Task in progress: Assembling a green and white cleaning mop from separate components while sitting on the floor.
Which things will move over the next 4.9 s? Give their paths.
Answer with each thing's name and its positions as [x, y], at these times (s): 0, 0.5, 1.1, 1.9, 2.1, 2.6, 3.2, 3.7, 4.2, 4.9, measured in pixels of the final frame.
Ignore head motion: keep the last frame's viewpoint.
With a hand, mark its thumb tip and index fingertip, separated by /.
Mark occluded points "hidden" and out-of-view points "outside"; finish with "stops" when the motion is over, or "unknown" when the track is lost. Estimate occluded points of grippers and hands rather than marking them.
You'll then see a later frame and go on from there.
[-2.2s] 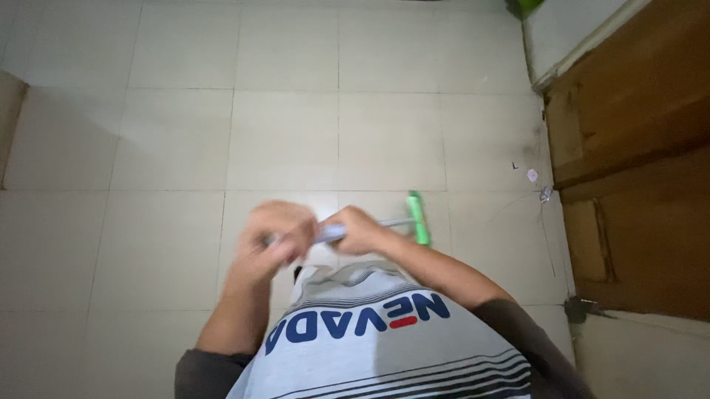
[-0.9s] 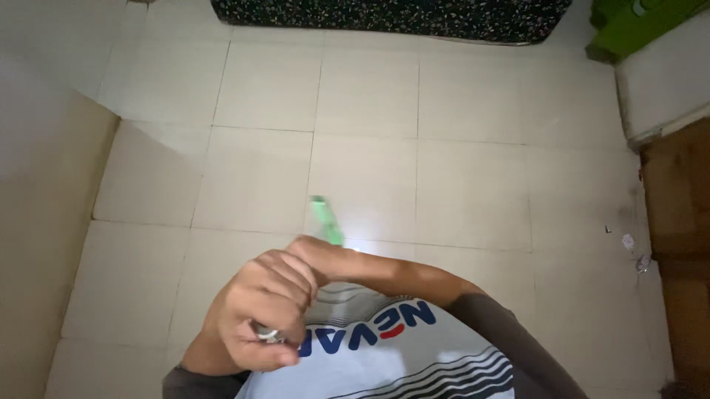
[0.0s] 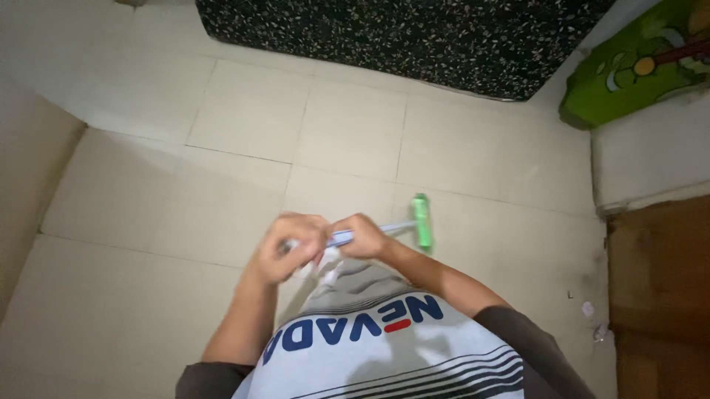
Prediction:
green broom with white handle: [422, 223] [389, 220] [371, 190] [382, 196] [249, 140] [352, 160] [161, 99] [353, 117] outside [372, 58]
left hand: [316, 248]/[307, 260] [379, 232]/[368, 239] [365, 272]/[347, 275] [264, 165]/[259, 186] [191, 169]/[185, 178] [261, 154]/[255, 172] [159, 104]/[148, 112] [257, 103]/[257, 122] outside/[191, 2] [283, 27]/[277, 47]
right hand: [339, 246]/[331, 245] [348, 242]/[342, 228] [320, 243]/[316, 233] [303, 212]/[304, 212] [216, 203]/[220, 204] [281, 180]/[286, 181] [171, 166]/[176, 160] [284, 141]/[286, 143] [196, 48]/[189, 51] [309, 94]/[312, 93]

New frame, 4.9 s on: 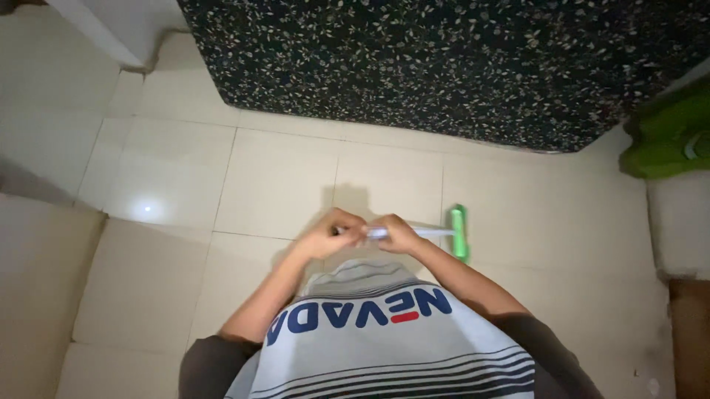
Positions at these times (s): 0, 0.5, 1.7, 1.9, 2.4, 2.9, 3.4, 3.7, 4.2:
green broom with white handle: [458, 232] [335, 247] [247, 210] [332, 215] [90, 202] [258, 167] [185, 103] [153, 104] [322, 120]
left hand: [364, 233]/[354, 247] [362, 257]/[344, 260] [172, 256]/[161, 260] [222, 224]/[216, 241] [18, 264]/[20, 272] [196, 183]/[193, 199] outside/[44, 144] [134, 114]/[132, 133] [212, 115]/[218, 138]
right hand: [371, 242]/[373, 238] [336, 260]/[326, 251] [216, 258]/[211, 248] [264, 239]/[267, 239] [121, 267]/[117, 258] [221, 205]/[221, 205] [174, 188]/[177, 181] [162, 169]/[156, 164] [264, 158]/[266, 158]

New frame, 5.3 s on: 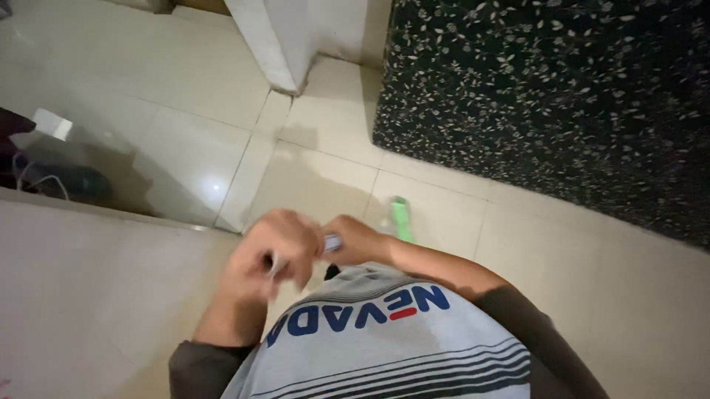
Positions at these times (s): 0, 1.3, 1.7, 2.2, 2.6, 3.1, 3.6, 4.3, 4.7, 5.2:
green broom with white handle: [402, 221] [228, 181] [399, 215] [270, 118] [307, 112] [351, 106] [265, 93] [171, 40] [198, 68] [160, 24]
left hand: [271, 292]/[290, 286] [219, 250]/[217, 252] [304, 193]/[304, 214] [190, 137]/[225, 158] [288, 131]/[280, 141] [225, 67]/[241, 109] [266, 117]/[252, 122] [110, 59]/[107, 69] [160, 70]/[150, 79] [128, 41]/[113, 44]
right hand: [322, 255]/[319, 252] [218, 238]/[228, 240] [329, 221]/[329, 220] [264, 172]/[254, 156] [301, 174]/[298, 170] [308, 164]/[313, 162] [259, 148]/[253, 138] [183, 125]/[182, 118] [184, 118]/[180, 111] [187, 96]/[192, 102]

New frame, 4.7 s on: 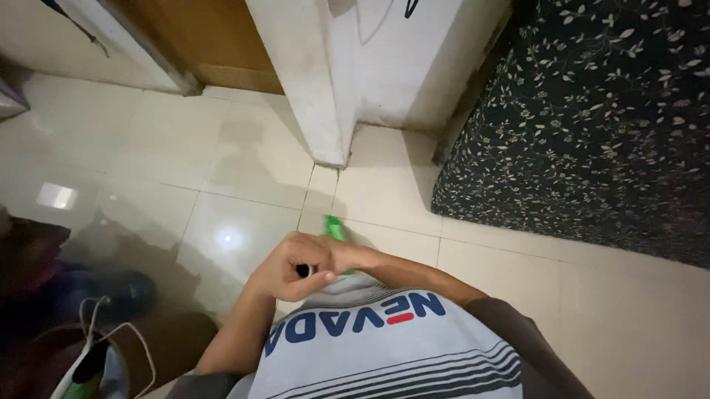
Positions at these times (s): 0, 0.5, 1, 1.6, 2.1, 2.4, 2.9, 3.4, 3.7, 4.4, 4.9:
green broom with white handle: [335, 231] [287, 185] [389, 221] [380, 139] [425, 142] [408, 118] [444, 184] [260, 189] [273, 254] [387, 286] [348, 247]
left hand: [333, 273]/[313, 277] [325, 269]/[301, 270] [333, 228]/[326, 241] [412, 181]/[400, 187] [457, 158]/[446, 160] [442, 150]/[431, 155] [461, 188]/[448, 202] [405, 246]/[384, 249] [338, 246]/[327, 258] [330, 356]/[323, 359] [335, 298]/[327, 306]
right hand: [307, 275]/[298, 263] [289, 232]/[292, 237] [333, 249]/[329, 242] [372, 192]/[374, 189] [388, 185]/[393, 180] [404, 155]/[399, 153] [397, 200]/[389, 197] [294, 206]/[293, 203] [282, 257]/[291, 255] [335, 308]/[332, 299] [318, 282]/[324, 278]

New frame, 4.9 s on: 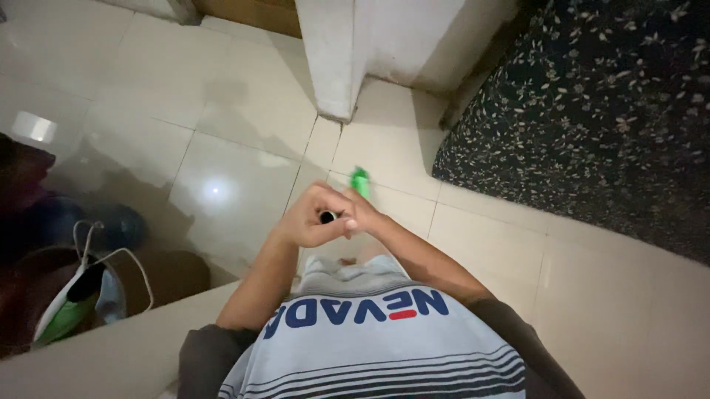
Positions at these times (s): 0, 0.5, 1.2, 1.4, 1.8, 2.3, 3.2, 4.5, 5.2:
green broom with white handle: [361, 185] [411, 143] [331, 85] [390, 92] [250, 44] [332, 74] [221, 66] [343, 116] outside
left hand: [352, 225]/[341, 234] [332, 120]/[328, 141] [334, 64]/[328, 92] [325, 64]/[322, 90] [322, 67]/[307, 77] [251, 52]/[250, 78] [140, 56]/[138, 69] [233, 63]/[232, 78] [117, 8]/[106, 12]
right hand: [323, 222]/[329, 219] [339, 165]/[339, 167] [331, 159]/[319, 151] [334, 125]/[330, 129] [287, 134]/[295, 117] [276, 115]/[273, 117] [210, 128]/[213, 123] [272, 120]/[278, 121] [90, 13]/[101, 20]

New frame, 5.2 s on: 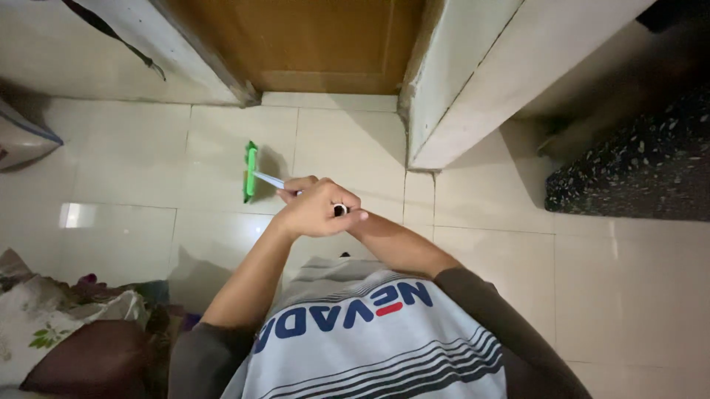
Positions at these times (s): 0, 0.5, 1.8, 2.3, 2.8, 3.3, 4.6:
green broom with white handle: [251, 173] [445, 226] [520, 337] [460, 310] [366, 287] [338, 263] [535, 303]
left hand: [363, 223]/[345, 225] [371, 224]/[367, 231] outside [398, 322]/[387, 323] [248, 369]/[240, 357] [269, 321]/[252, 312] [473, 325]/[462, 326]
right hand: [291, 207]/[294, 207] [363, 224]/[363, 218] [410, 324]/[405, 307] [378, 299]/[376, 287] [280, 293]/[278, 280] [281, 283]/[281, 272] [443, 293]/[453, 291]

